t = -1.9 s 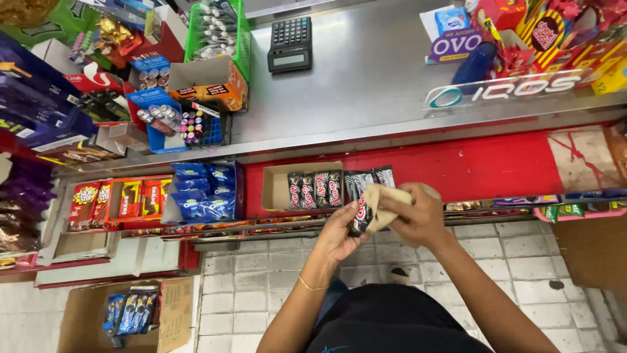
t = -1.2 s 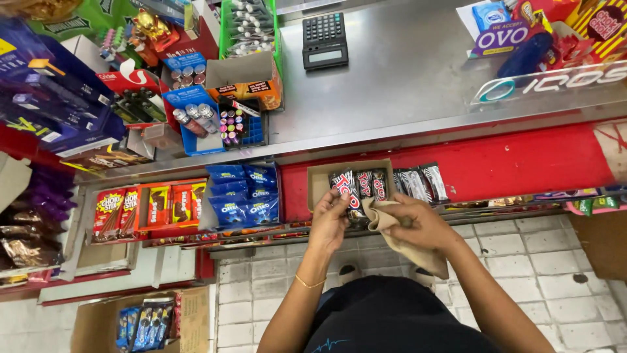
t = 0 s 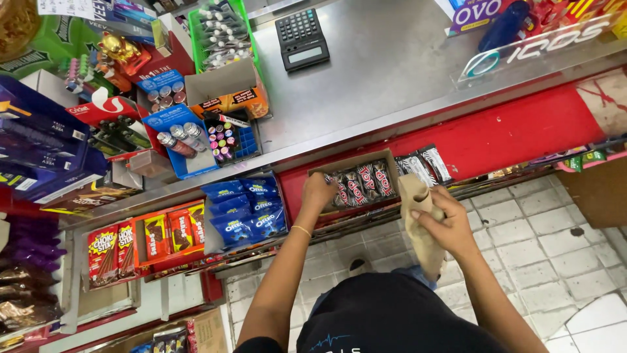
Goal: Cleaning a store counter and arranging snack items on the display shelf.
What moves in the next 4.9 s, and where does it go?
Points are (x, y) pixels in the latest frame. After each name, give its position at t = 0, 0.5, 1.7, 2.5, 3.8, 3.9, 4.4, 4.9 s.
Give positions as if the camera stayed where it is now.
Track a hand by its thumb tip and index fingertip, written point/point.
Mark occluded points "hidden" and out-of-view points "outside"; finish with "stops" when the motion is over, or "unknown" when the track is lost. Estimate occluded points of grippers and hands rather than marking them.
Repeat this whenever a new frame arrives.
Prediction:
beige cleaning cloth: (419, 218) (437, 222) (514, 202) outside (478, 154) (482, 145) (462, 154) (489, 157)
left hand: (335, 185)/(326, 183) (331, 190)/(323, 180) (364, 190)/(358, 182) (436, 178)/(445, 172) (422, 162)/(429, 166) (415, 162)/(425, 165) (415, 162)/(426, 174) (415, 174)/(416, 175)
right hand: (411, 217)/(413, 199) (428, 215)/(431, 203) (540, 199)/(528, 184) (592, 177)/outside (472, 170)/(468, 152) (473, 163)/(470, 142) (456, 170)/(446, 153) (481, 170)/(480, 151)

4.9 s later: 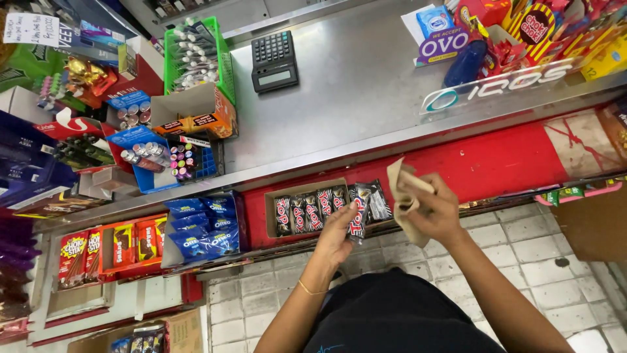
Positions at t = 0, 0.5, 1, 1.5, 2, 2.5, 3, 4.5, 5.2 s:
beige cleaning cloth: (407, 199) (395, 200) (423, 204) (428, 206) (427, 213) (462, 203) (523, 223) (401, 223) (402, 189)
black TOP chocolate bar: (359, 213) (365, 223) (293, 212) (285, 207) (283, 207) (285, 215) stops
black TOP chocolate bar: hidden hidden hidden hidden hidden hidden (376, 200) (380, 200) (359, 215)
left hand: (352, 206)/(356, 206) (359, 212)/(362, 204) (297, 205)/(288, 203) (298, 210)/(293, 196) (292, 212)/(292, 202) (325, 209)/(327, 204) (377, 208)/(383, 202) (356, 192)/(391, 193) (351, 204)/(359, 207)
right hand: (398, 211)/(400, 192) (393, 213)/(387, 196) (410, 206)/(414, 188) (417, 206)/(424, 191) (419, 214)/(424, 189) (492, 199)/(478, 192) (464, 216)/(569, 171) (404, 242)/(391, 230) (400, 206)/(391, 187)

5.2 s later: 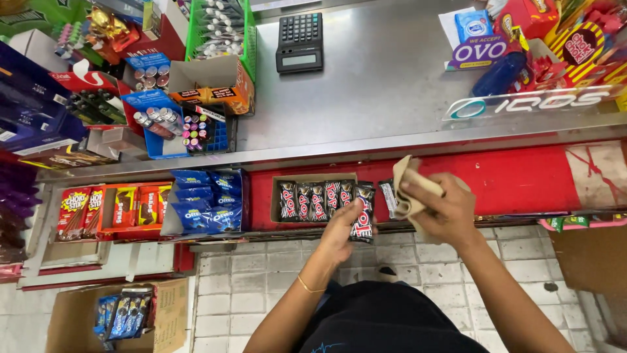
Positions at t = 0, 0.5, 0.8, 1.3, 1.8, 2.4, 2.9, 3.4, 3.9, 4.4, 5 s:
beige cleaning cloth: (413, 193) (375, 215) (375, 201) (355, 211) (364, 225) (420, 196) (430, 206) (439, 221) (449, 223) (486, 223) (507, 236)
black TOP chocolate bar: (363, 213) (348, 215) (342, 216) (335, 233) (329, 206) (291, 193) (291, 186) (285, 189) (289, 191) (298, 197) (298, 197)
black TOP chocolate bar: (389, 197) (389, 197) (389, 197) (389, 197) (389, 197) (389, 197) (389, 197) (389, 197) (389, 197) (389, 197) (415, 185)
left hand: (358, 200)/(364, 204) (341, 197)/(355, 199) (336, 205)/(344, 196) (336, 209)/(346, 202) (323, 187)/(342, 198) (288, 180)/(285, 172) (312, 192)/(299, 186) (303, 196)/(295, 183) (307, 201)/(297, 187) (386, 200)/(374, 201) (406, 188)/(401, 177)
right hand: (407, 210)/(403, 189) (379, 223)/(367, 215) (383, 209)/(371, 198) (360, 220)/(349, 210) (366, 234)/(356, 224) (411, 201)/(414, 183) (419, 208)/(430, 194) (432, 222)/(443, 202) (440, 223)/(449, 213) (484, 226)/(495, 217) (511, 237)/(515, 233)

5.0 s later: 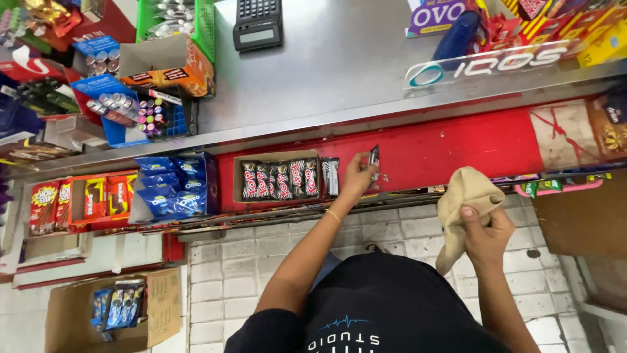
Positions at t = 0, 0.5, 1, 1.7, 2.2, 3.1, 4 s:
beige cleaning cloth: (463, 209) (367, 202) (374, 175) (341, 198) (301, 222) (303, 190) (311, 170)
black TOP chocolate bar: (373, 163) (369, 178) (327, 213) (307, 210) (256, 208) (235, 202) (222, 172)
left hand: (373, 167)/(368, 157) (358, 184)/(370, 183) (329, 202)/(338, 190) (313, 196)/(323, 192) (275, 188)/(286, 193) (252, 176)/(272, 186) (243, 163)/(252, 152)
right hand: (467, 210)/(472, 206) (362, 218)/(355, 203) (372, 187)/(363, 167) (341, 204)/(329, 194) (300, 237)/(294, 221) (296, 209)/(294, 190) (307, 181)/(307, 159)

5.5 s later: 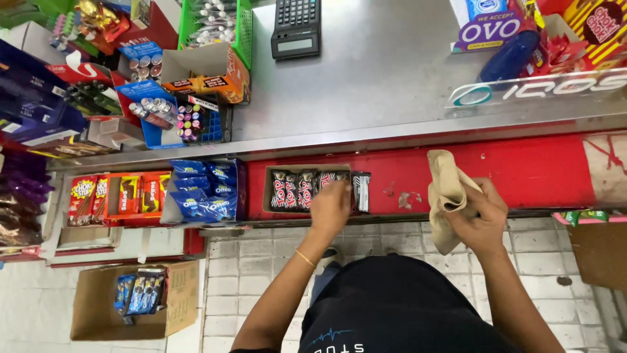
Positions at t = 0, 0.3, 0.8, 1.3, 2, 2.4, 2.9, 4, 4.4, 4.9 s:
beige cleaning cloth: (447, 198) (462, 200) (474, 209) (414, 199) (385, 177) (366, 201) (360, 196) (367, 206) (394, 209) (360, 196)
black TOP chocolate bar: (362, 191) (365, 184) (377, 179) (398, 183) (356, 208) (335, 197) (335, 208) (330, 207) (336, 206) (336, 213)
left hand: (345, 193)/(345, 189) (385, 211)/(384, 195) (382, 194)/(381, 177) (386, 182)/(391, 176) (342, 208)/(350, 195) (325, 196)/(330, 196) (329, 200)/(336, 202) (336, 220)/(330, 190) (328, 202)/(321, 185) (348, 209)/(341, 184)
right hand: (440, 202)/(452, 184) (456, 206)/(467, 188) (467, 211)/(478, 196) (408, 224)/(408, 201) (383, 190)/(381, 173) (363, 223)/(360, 203) (364, 208)/(357, 196) (368, 219)/(352, 197) (392, 216)/(381, 196) (368, 212)/(352, 195)

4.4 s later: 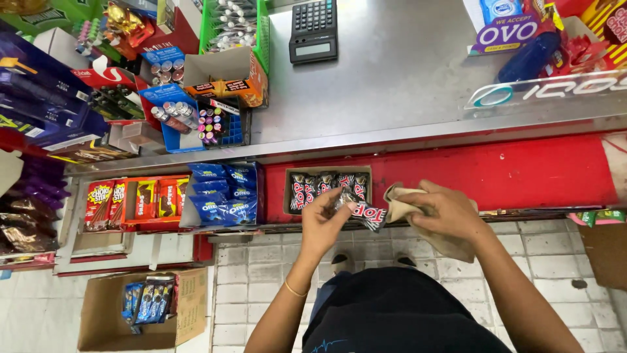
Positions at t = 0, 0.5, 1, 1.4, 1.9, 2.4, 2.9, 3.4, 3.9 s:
beige cleaning cloth: (416, 213) (386, 200) (386, 190) (419, 189) (442, 202) (447, 210) (436, 213) (431, 216) (389, 213)
black TOP chocolate bar: (362, 211) (359, 218) (350, 218) (326, 177) (329, 184) (334, 181) hidden hidden hidden
left hand: (353, 207)/(345, 190) (371, 214)/(362, 188) (363, 216)/(359, 187) (333, 177)/(321, 162) (350, 191)/(339, 177) (344, 193)/(341, 183) (353, 198)/(340, 190) (351, 198)/(336, 188) (328, 195)/(324, 190)
right hand: (415, 220)/(402, 201) (394, 216)/(379, 200) (392, 198)/(375, 183) (415, 193)/(409, 172) (439, 205)/(438, 182) (443, 212)/(443, 191) (430, 214)/(429, 193) (426, 219)/(427, 198) (401, 193)/(391, 189)

